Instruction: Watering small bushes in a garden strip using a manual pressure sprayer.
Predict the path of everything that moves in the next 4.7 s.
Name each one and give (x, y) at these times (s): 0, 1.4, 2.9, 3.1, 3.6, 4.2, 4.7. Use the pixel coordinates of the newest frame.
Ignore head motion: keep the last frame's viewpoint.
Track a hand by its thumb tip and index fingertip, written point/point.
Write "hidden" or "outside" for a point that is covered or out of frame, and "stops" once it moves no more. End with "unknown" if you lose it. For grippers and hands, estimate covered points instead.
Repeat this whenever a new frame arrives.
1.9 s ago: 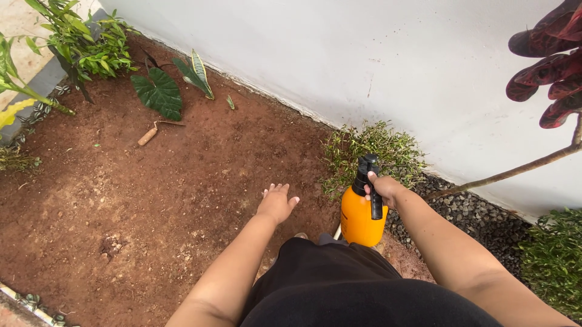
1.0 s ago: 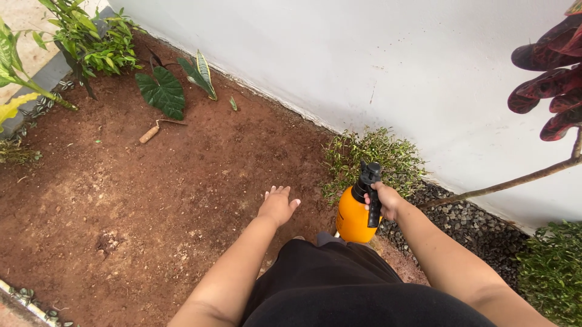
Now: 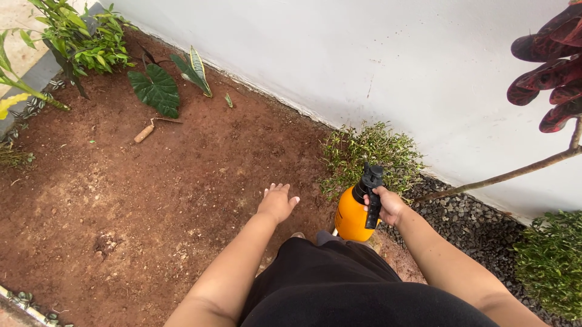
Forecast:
orange pressure sprayer with black top: (358, 208) (349, 191) (313, 162) (311, 165) (307, 170) (299, 176) (298, 182)
left hand: (297, 198)/(286, 183) (280, 213)/(267, 199) (224, 191)/(211, 183) (210, 185)/(196, 179) (210, 168)/(198, 159) (194, 153)/(185, 143) (200, 155)/(192, 143)
right hand: (374, 189)/(366, 191) (365, 167)/(358, 173) (301, 135)/(305, 148) (297, 136)/(301, 150) (295, 143)/(300, 158) (292, 148)/(294, 163) (288, 155)/(292, 170)

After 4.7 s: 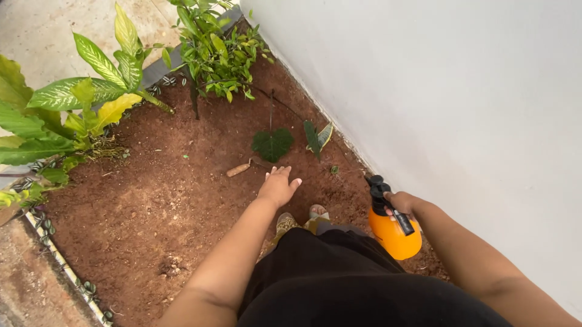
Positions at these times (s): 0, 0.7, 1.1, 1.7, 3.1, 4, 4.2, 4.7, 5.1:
orange pressure sprayer with black top: (393, 224) (395, 228) (387, 218) (367, 197) (366, 184) (371, 185) (375, 192) (387, 212) (386, 215)
left hand: (300, 181)/(289, 166) (307, 176)/(294, 161) (303, 174)/(290, 158) (299, 172)/(285, 157) (295, 170)/(280, 157) (296, 170)/(281, 157) (296, 170)/(282, 156) (300, 169)/(286, 155) (300, 171)/(287, 156)
right hand: (384, 193)/(386, 210) (380, 199)/(384, 215) (371, 190)/(376, 205) (355, 169)/(359, 185) (350, 153)/(354, 167) (357, 154)/(361, 169) (360, 161)/(364, 176) (366, 183)/(372, 197) (365, 186)/(371, 200)

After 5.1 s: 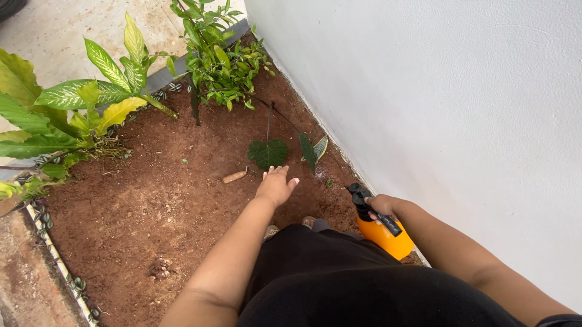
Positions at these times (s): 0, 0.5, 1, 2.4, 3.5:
orange pressure sprayer with black top: (384, 228) (380, 224) (382, 224) (354, 206) (333, 175)
left hand: (297, 179)/(284, 164) (296, 182)/(284, 167) (298, 182)/(285, 168) (307, 180)/(296, 167) (321, 155)/(320, 153)
right hand: (363, 197)/(369, 212) (363, 195)/(369, 210) (367, 194)/(370, 209) (357, 192)/(355, 207) (330, 173)/(333, 181)

